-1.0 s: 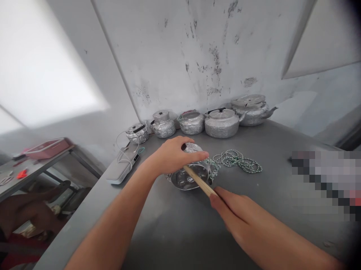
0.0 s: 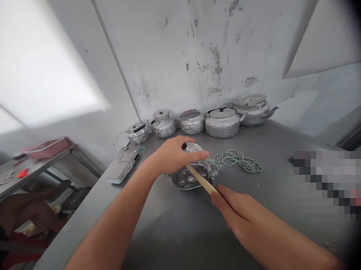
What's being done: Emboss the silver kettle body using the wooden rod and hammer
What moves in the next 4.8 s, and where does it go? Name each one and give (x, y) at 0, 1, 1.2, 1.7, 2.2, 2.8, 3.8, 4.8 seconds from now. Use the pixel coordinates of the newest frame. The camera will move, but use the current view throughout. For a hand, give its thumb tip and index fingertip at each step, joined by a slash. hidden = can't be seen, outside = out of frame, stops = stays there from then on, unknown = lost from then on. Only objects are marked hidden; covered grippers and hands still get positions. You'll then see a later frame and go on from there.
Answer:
wooden rod: (206, 184) (205, 187) (204, 187) (205, 187) (203, 187) (209, 199) (209, 198) (212, 199)
right hand: (211, 193)/(206, 206) (209, 196)/(204, 205) (211, 192)/(206, 206) (210, 193)/(204, 204) (206, 196)/(206, 211) (204, 198)/(201, 213) (208, 191)/(206, 217) (208, 194)/(211, 219)

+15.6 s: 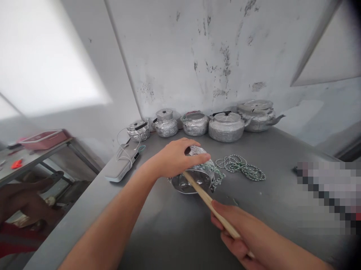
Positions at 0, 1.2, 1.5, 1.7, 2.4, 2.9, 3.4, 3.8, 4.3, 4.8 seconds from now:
wooden rod: (211, 205) (211, 204) (211, 203) (214, 201) (215, 201) (211, 203) (214, 194) (211, 199) stops
right hand: (215, 201)/(216, 227) (215, 201)/(213, 226) (215, 198)/(217, 226) (215, 198)/(217, 226) (218, 199)/(218, 225) (211, 201)/(216, 228) (214, 200)/(222, 220) (214, 208)/(204, 201) (212, 210)/(196, 186) (213, 209)/(200, 188)

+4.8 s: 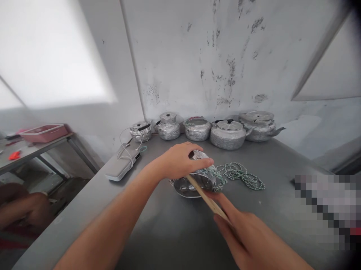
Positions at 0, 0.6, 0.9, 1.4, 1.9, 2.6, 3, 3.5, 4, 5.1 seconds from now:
right hand: (214, 214)/(201, 193) (215, 212)/(204, 198) (214, 210)/(207, 203) (219, 210)/(212, 208) (216, 214)/(211, 218) (210, 211)/(205, 220) (210, 213)/(207, 221) (210, 216)/(206, 219) (209, 216)/(206, 220) (214, 208)/(211, 228)

